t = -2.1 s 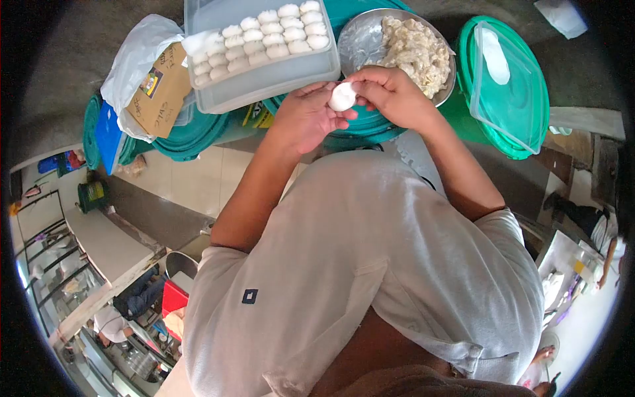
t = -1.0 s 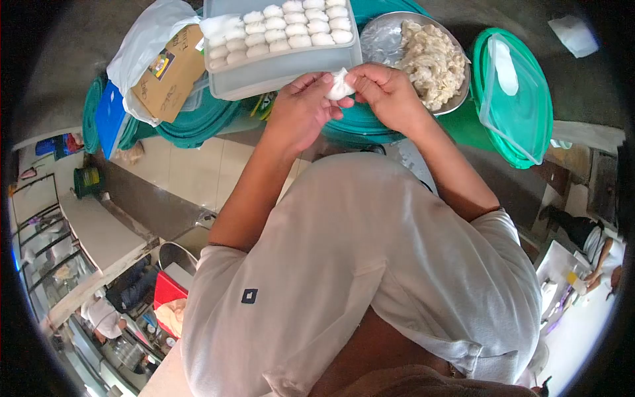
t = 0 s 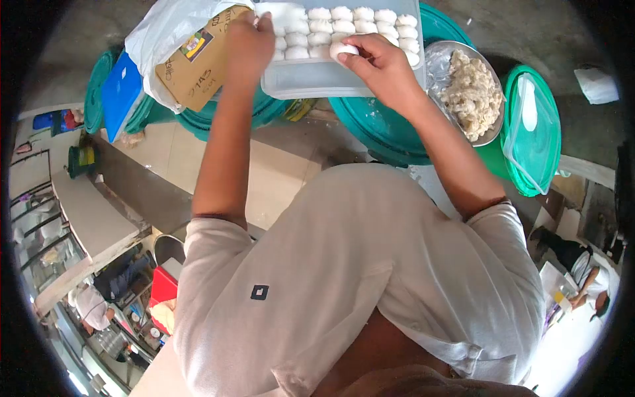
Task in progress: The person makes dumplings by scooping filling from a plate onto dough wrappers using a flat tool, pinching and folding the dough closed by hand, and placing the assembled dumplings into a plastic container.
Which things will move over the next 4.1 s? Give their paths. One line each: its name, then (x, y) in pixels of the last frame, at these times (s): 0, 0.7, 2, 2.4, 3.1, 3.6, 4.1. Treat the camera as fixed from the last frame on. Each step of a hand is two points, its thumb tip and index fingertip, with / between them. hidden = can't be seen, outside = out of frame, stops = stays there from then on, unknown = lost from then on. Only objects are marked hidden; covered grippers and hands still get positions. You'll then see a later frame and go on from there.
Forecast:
white pleated dumpling: (343, 51) (299, 2) (224, 69) hidden hidden hidden hidden
dough wrapper folded into a dumpling: (282, 16) (247, 14) (360, 108) (448, 149) (478, 171) (475, 161) (466, 155)
left hand: (270, 15)/(261, 21) (225, 0)/(235, 3) (342, 116)/(352, 103) (443, 166)/(444, 159) (478, 186)/(476, 181) (475, 175)/(473, 169) (464, 170)/(464, 163)
right hand: (343, 58)/(345, 46) (303, 1)/outside (405, 158)/(419, 157) (516, 351)/(518, 334) (546, 333)/(546, 325) (548, 323)/(548, 317) (553, 308)/(552, 305)

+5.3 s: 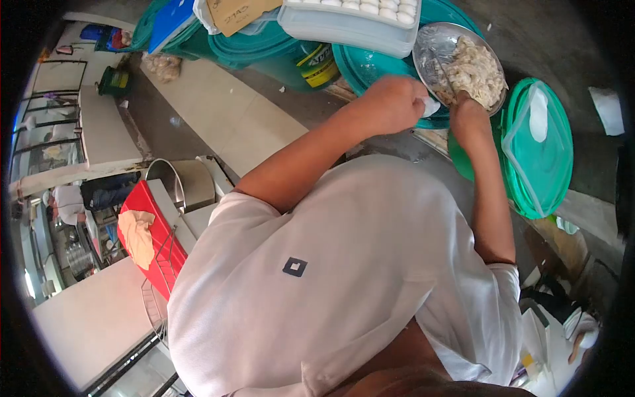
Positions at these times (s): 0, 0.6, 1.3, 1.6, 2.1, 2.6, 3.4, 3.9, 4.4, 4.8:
dough wrapper folded into a dumpling: (430, 105) (419, 102) (407, 96) (412, 97) (415, 90) (408, 76) (412, 62) (443, 86) (451, 94) (447, 93)
flat metal spreading knife: (446, 81) (463, 113) (464, 111) (459, 110) (432, 116) (448, 100) (458, 100) (461, 99) stops
left hand: (423, 105)/(425, 97) (418, 97)/(410, 95) (413, 74)/(413, 79) (412, 70)/(413, 74) (407, 62)/(413, 66) (400, 48)/(409, 52) (401, 35)/(413, 41) (433, 53)/(448, 62) (448, 73)/(451, 77) (460, 105)/(456, 94)
right hand: (456, 106)/(460, 102) (487, 148)/(484, 136) (490, 136)/(481, 125) (484, 134)/(474, 118) (457, 161)/(453, 136) (472, 142)/(469, 128) (483, 139)/(479, 124) (451, 113)/(459, 108) (460, 105)/(459, 106) (460, 110)/(458, 106)

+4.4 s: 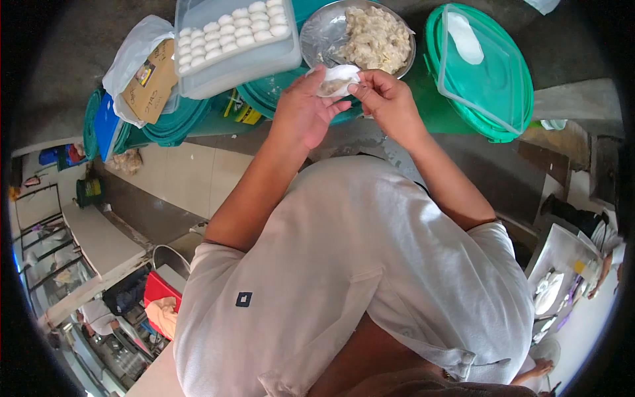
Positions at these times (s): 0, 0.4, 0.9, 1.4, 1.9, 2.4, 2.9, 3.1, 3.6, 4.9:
dough wrapper folded into a dumpling: (338, 81) (334, 83) (336, 92) (337, 95) (341, 97) (342, 103) (345, 108) stops
left hand: (320, 66)/(331, 65) (349, 88)/(344, 78) (344, 89)/(344, 84) (342, 92)/(344, 89) (342, 95)/(346, 91) (343, 100)/(346, 95) (341, 104)/(346, 101) (342, 106)/(346, 104) (342, 106)/(344, 104) (338, 101)/(341, 97)
right hand: (354, 86)/(355, 86) (357, 90)/(354, 87) (354, 100)/(353, 93) (355, 101)/(353, 96) (357, 103)/(354, 98) (358, 106)/(356, 101) (357, 112)/(356, 107) (356, 113)/(358, 111) (354, 112)/(356, 109) (356, 99)/(353, 105)

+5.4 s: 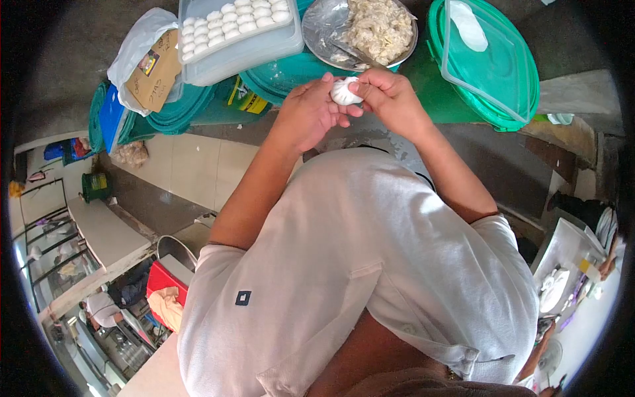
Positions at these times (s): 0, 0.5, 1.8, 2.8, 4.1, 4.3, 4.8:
dough wrapper folded into a dumpling: (346, 91) (332, 87) (187, 16) hidden hidden hidden hidden
stack of white dough wrappers: (468, 26) (468, 26) (468, 26) (468, 26) (461, 29) (463, 30) (366, 13)
left hand: (335, 79)/(347, 79) (320, 75)/(330, 77) (168, 40)/(176, 36) (219, 46)/(226, 43) (380, 68)/(376, 69) (377, 68)/(374, 69) (316, 46)/(341, 51)
right hand: (354, 84)/(353, 93) (338, 78)/(335, 85) (187, 13)/(191, 9) outside (471, 18)/(475, 22) (472, 16)/(471, 17) outside

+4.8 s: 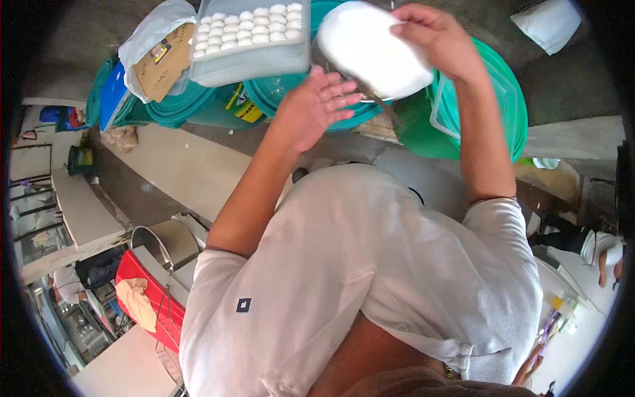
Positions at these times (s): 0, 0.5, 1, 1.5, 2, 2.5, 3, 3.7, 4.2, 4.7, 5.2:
stack of white dough wrappers: (373, 50) (243, 63) (212, 69) (205, 69) (218, 57) (198, 58) (206, 54) (210, 64) (210, 66) (212, 70) (172, 86)
thin round dough wrapper: hidden hidden hidden hidden (243, 53) (286, 23) stops
thin round dough wrapper: hidden hidden hidden hidden hidden hidden hidden hidden hidden (238, 67) (234, 27)
left hand: (322, 72)/(343, 80) (231, 68)/(241, 55) (197, 75)/(208, 63) (191, 74)/(202, 63) (198, 59)/(209, 47) (179, 60)/(184, 50) (194, 56)/(204, 48) (202, 68)/(207, 62) (202, 70)/(206, 63) (194, 71)/(200, 65) (152, 86)/(156, 83)
right hand: (395, 29)/(389, 25) (257, 70)/(272, 64) (227, 71)/(235, 68) (215, 71)/(224, 70) (245, 43)/(245, 41) (299, 4)/(301, 6) (209, 65)/(223, 55) (220, 68)/(229, 67) (219, 68)/(228, 65) (235, 53)/(235, 54) (237, 14)/(238, 15)

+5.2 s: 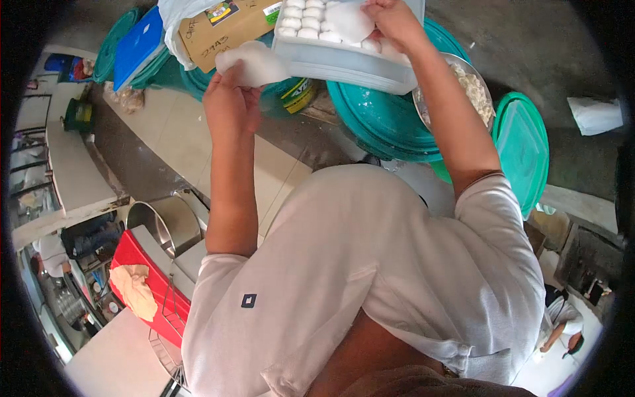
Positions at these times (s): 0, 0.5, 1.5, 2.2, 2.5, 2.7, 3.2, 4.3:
stack of white dough wrappers: (253, 65) (305, 63) (324, 75) (305, 82) (294, 92) (282, 92) (252, 105) (342, 70)
thin round dough wrapper: hidden hidden hidden (330, 89) (318, 97) (316, 92) hidden (319, 17)
left hand: (236, 59)/(240, 55) (300, 65)/(311, 57) (315, 76)/(317, 71) (292, 80)/(297, 71) (276, 86)/(287, 74) (262, 89)/(272, 76) (230, 100)/(239, 92) (339, 82)/(345, 76)
right hand: (363, 9)/(360, 10) (316, 79)/(327, 71) (337, 74)/(337, 74) (329, 73)/(327, 75) (320, 76)/(316, 75) (322, 70)/(318, 69) outside/(322, 1) (354, 90)/(359, 89)

